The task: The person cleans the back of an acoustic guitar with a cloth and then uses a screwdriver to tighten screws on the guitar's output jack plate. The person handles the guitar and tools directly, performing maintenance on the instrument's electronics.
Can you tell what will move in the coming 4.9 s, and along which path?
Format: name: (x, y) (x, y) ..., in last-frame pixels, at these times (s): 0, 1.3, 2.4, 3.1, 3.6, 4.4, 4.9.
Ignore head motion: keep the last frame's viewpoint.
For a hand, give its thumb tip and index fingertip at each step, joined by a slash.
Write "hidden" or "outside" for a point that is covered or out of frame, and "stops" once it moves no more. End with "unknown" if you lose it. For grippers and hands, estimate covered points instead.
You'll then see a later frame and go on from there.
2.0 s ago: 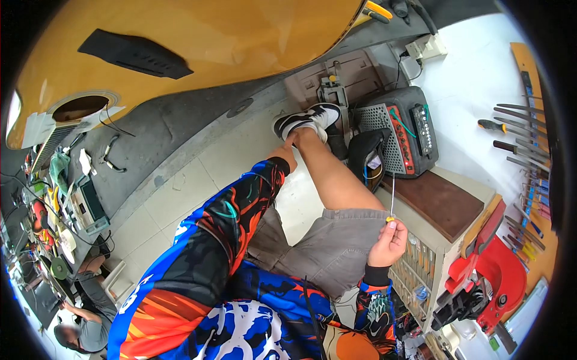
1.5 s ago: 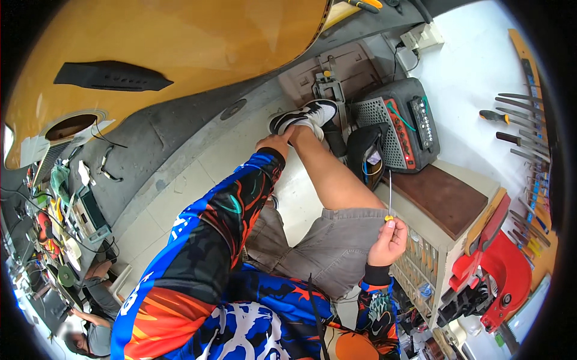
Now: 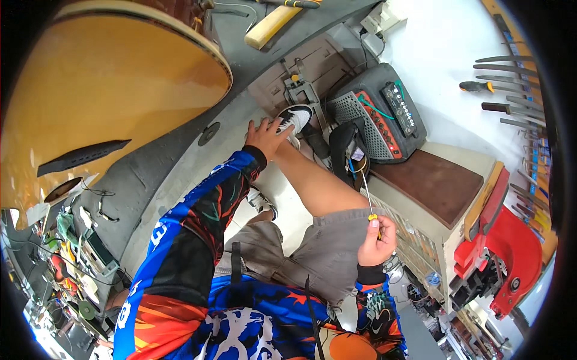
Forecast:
yellow-handled screwdriver: (371, 212) (367, 210) (369, 206) (354, 104) outside hidden hidden
acoustic guitar: (108, 99) (108, 99) (108, 99) (108, 99) (108, 99) (108, 99) (90, 113)
left hand: (273, 142)/(290, 125) (277, 142)/(297, 116) (282, 137)/(297, 117) (199, 246)/(186, 230) (221, 268)/(205, 265) (137, 248)/(131, 244) (59, 205)/(71, 186)
right hand: (374, 220)/(374, 218) (370, 219)/(372, 218) (372, 215)/(373, 214) (344, 121)/(350, 111) outside outside outside

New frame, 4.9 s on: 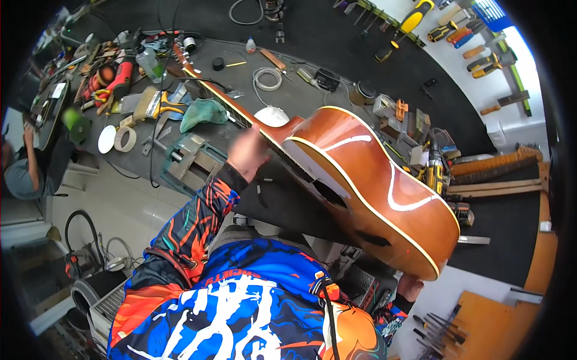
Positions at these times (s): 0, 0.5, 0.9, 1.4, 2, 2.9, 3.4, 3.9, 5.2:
thin black pickup wire: hidden hidden hidden hidden (316, 199) (312, 204) (270, 184) (298, 219) (301, 188)
left hand: (253, 125)/(261, 129) (247, 116)/(261, 119) (236, 128)/(247, 130) (283, 198)/(284, 189) (272, 199)/(274, 190) (280, 225)/(288, 222) (276, 222)/(278, 209) (289, 247)/(297, 244) (309, 217)/(324, 218)
right hand: (423, 285)/(424, 258) (407, 269)/(411, 251) (406, 273)/(409, 261) (330, 251)/(334, 244) (308, 205)/(306, 204) (293, 221)/(294, 209) (311, 257)/(311, 243) (294, 271)/(297, 257) (310, 239)/(317, 235)

